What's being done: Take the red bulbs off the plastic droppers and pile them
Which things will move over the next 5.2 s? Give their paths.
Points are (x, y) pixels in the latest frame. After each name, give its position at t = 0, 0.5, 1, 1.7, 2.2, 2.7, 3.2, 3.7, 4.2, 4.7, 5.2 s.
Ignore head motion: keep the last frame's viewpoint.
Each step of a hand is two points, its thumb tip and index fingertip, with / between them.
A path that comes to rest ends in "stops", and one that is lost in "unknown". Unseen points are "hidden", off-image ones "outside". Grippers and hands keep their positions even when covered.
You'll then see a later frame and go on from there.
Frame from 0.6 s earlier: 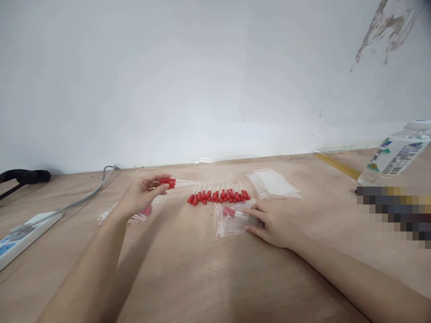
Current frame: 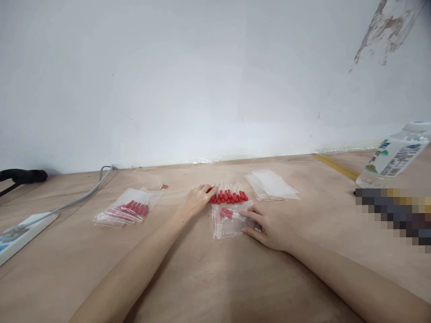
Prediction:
red-bulb dropper: (233, 214) (233, 214) (233, 214) (233, 214) (233, 214) (233, 214) (226, 229) (170, 196) (183, 195) stops
left hand: (208, 194)/(217, 189) (213, 201)/(215, 191) (210, 225)/(214, 224) (222, 225)/(221, 217) (221, 227)/(214, 212) (219, 226)/(222, 210) (222, 229)/(226, 224) (167, 198)/(166, 193) (184, 198)/(184, 195) (185, 199)/(185, 196) (193, 207)/(197, 202)
right hand: (246, 228)/(239, 215) (247, 229)/(239, 216) (247, 237)/(236, 219) (247, 235)/(238, 226) (246, 232)/(238, 215) (249, 225)/(240, 223) (248, 226)/(238, 221) (248, 228)/(239, 220) (248, 228)/(239, 220) (248, 227)/(239, 220) (248, 229)/(239, 213)

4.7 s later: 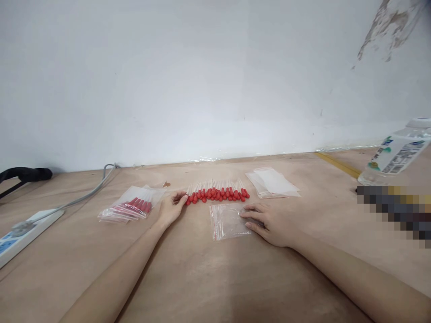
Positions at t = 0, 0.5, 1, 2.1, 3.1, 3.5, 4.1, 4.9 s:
clear zip bag: (231, 222) (230, 221) (231, 224) (282, 170) (280, 182) stops
clear zip bag: (135, 203) (135, 203) (135, 203) (142, 200) (222, 238) (230, 225) stops
left hand: (187, 196)/(187, 194) (195, 204)/(199, 199) (221, 234)/(228, 215) (149, 198)/(143, 193) (221, 228)/(219, 220) (217, 220)/(212, 209) (217, 223)/(211, 209) (216, 226)/(212, 209)
right hand: (250, 224)/(241, 216) (249, 226)/(240, 210) (248, 227)/(239, 218) (296, 173)/(296, 178) (237, 241)/(227, 215) (240, 229)/(232, 214) (237, 227)/(227, 216) (217, 223)/(217, 227)

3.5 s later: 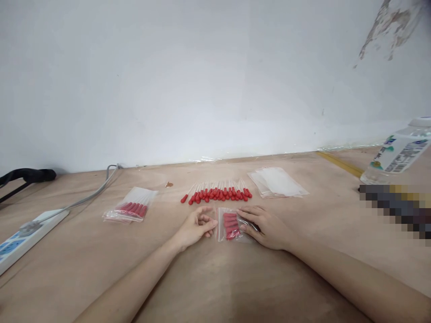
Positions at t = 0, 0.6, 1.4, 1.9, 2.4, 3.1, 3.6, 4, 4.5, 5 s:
red-bulb dropper: hidden hidden hidden hidden hidden hidden (227, 218) (224, 213) (218, 212) (174, 176)
left hand: (220, 219)/(215, 208) (221, 223)/(214, 209) (219, 225)/(215, 209) (213, 221)/(209, 215) (214, 217)/(219, 220) (225, 224)/(228, 218) (220, 224)/(227, 215) (218, 217)/(223, 208) (218, 214)/(218, 209) (171, 181)/(171, 177)
right hand: (243, 228)/(235, 213) (241, 226)/(230, 216) (221, 222)/(220, 226) (228, 217)/(221, 218) (246, 221)/(241, 214) (245, 218)/(243, 212) stops

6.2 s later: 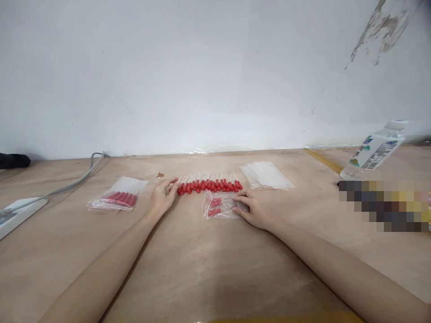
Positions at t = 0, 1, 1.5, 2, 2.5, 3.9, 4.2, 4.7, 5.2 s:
red-bulb dropper: (222, 202) (222, 206) (221, 206) (214, 207) (197, 200) (185, 179) (183, 185) hidden hidden
red-bulb dropper: (220, 211) (220, 211) (220, 211) (220, 211) (220, 211) (220, 211) (220, 211) (221, 206) (179, 172)
left hand: (179, 182)/(178, 180) (214, 214)/(222, 208) (211, 207)/(219, 204) (208, 208)/(217, 202) (191, 198)/(194, 195) (184, 183)/(186, 179) (180, 193)/(186, 184) (215, 210)/(214, 211) (174, 175)/(169, 170)

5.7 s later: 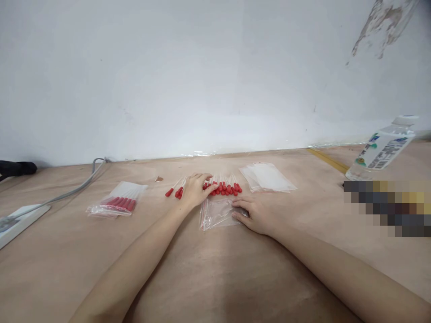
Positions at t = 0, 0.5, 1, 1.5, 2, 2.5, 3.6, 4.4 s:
clear zip bag: (219, 214) (218, 214) (218, 213) (219, 218) (217, 218) (219, 215) (270, 175) (274, 180)
clear zip bag: (120, 200) (120, 200) (120, 200) (120, 200) (120, 200) (120, 200) (125, 199) (177, 221)
left hand: (215, 184)/(213, 178) (190, 190)/(193, 186) (196, 190)/(197, 184) (205, 231)/(215, 215) (204, 232)/(198, 225) (195, 223)/(188, 223) (125, 202)/(121, 195) (191, 231)/(201, 219)
right hand: (235, 213)/(230, 206) (235, 214)/(231, 207) (235, 213)/(230, 206) (236, 219)/(229, 206) (237, 219)/(231, 206) (239, 220)/(232, 205) (261, 186)/(260, 186) (246, 203)/(244, 204)

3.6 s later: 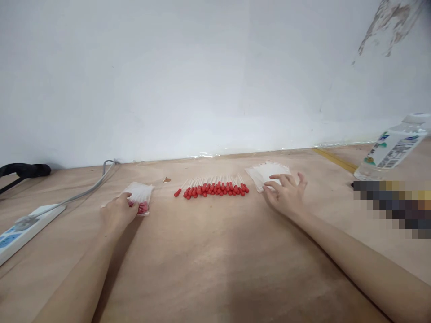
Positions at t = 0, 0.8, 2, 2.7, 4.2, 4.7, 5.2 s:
clear zip bag: (136, 198) (190, 219) (218, 225) (220, 219) (220, 214) (220, 213) (223, 216)
left hand: (136, 202)/(131, 195) (200, 230)/(210, 218) (227, 210)/(233, 209) (228, 213)/(229, 212) (215, 220)/(218, 203) stops
right hand: (268, 185)/(267, 186) (253, 202)/(252, 204) (228, 212)/(234, 216) (233, 210)/(238, 216) (230, 215)/(226, 209) (228, 210)/(221, 208) (228, 212)/(225, 211)

